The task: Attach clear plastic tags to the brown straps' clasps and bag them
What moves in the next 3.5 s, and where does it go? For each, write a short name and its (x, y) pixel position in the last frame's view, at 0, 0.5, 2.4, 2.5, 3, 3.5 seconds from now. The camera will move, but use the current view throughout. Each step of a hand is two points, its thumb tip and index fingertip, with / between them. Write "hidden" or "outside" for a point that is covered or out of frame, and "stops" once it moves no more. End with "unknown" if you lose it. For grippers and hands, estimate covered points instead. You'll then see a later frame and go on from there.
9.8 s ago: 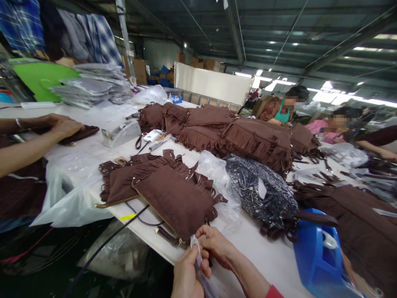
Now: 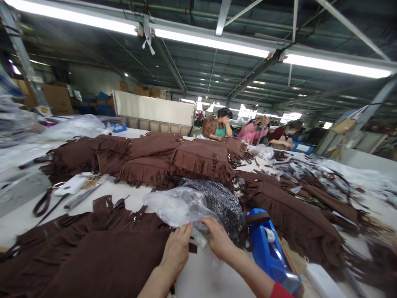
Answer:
left hand: (181, 238)/(191, 225) (176, 239)/(183, 241) (179, 259)/(188, 254) (182, 256)/(191, 249) (181, 260)/(189, 255) (182, 258)/(188, 255)
right hand: (215, 239)/(200, 225) (217, 237)/(209, 234) unknown

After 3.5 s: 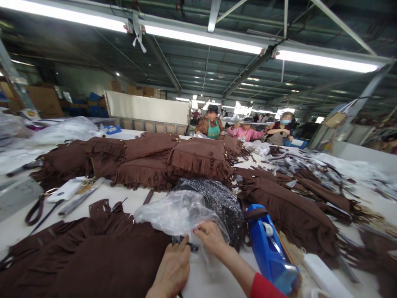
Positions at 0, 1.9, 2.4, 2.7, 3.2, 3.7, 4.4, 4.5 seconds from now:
crumpled clear plastic bag: (181, 214) (185, 225) stops
left hand: (183, 259)/(189, 255) outside outside outside outside outside outside outside
right hand: (195, 231)/(196, 238) outside outside outside outside outside outside outside

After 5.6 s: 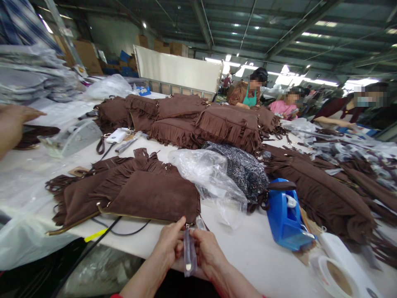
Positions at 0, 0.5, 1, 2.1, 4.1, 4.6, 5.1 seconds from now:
short clear plastic sleeve: (190, 252) (193, 251) (189, 255) (184, 258) hidden hidden (186, 235)
left hand: (185, 215)/(185, 228) (187, 220)/(184, 230) (184, 222)/(182, 235) (188, 237)/(188, 240) unknown
right hand: (190, 234)/(185, 235) (193, 231)/(191, 237) (191, 235)/(191, 243) (192, 234)/(187, 241) (314, 224)/(313, 237) (326, 248)/(316, 252) (298, 252)/(296, 256)

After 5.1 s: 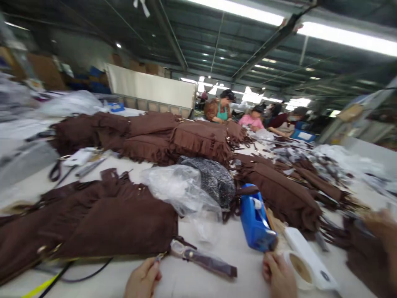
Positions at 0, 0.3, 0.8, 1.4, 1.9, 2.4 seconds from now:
short clear plastic sleeve: (158, 260) (154, 265) (157, 267) (153, 284) (152, 289) (155, 286)
left hand: (160, 259)/(160, 271) (156, 262)/(157, 262) (164, 270)/(155, 256) (159, 261)/(157, 273) (158, 262)/(160, 271) (167, 252)/(163, 276)
right hand: (263, 249)/(263, 254) (185, 261)/(189, 269) (165, 259)/(165, 264) (171, 264)/(164, 263) (162, 267)/(165, 259) unknown

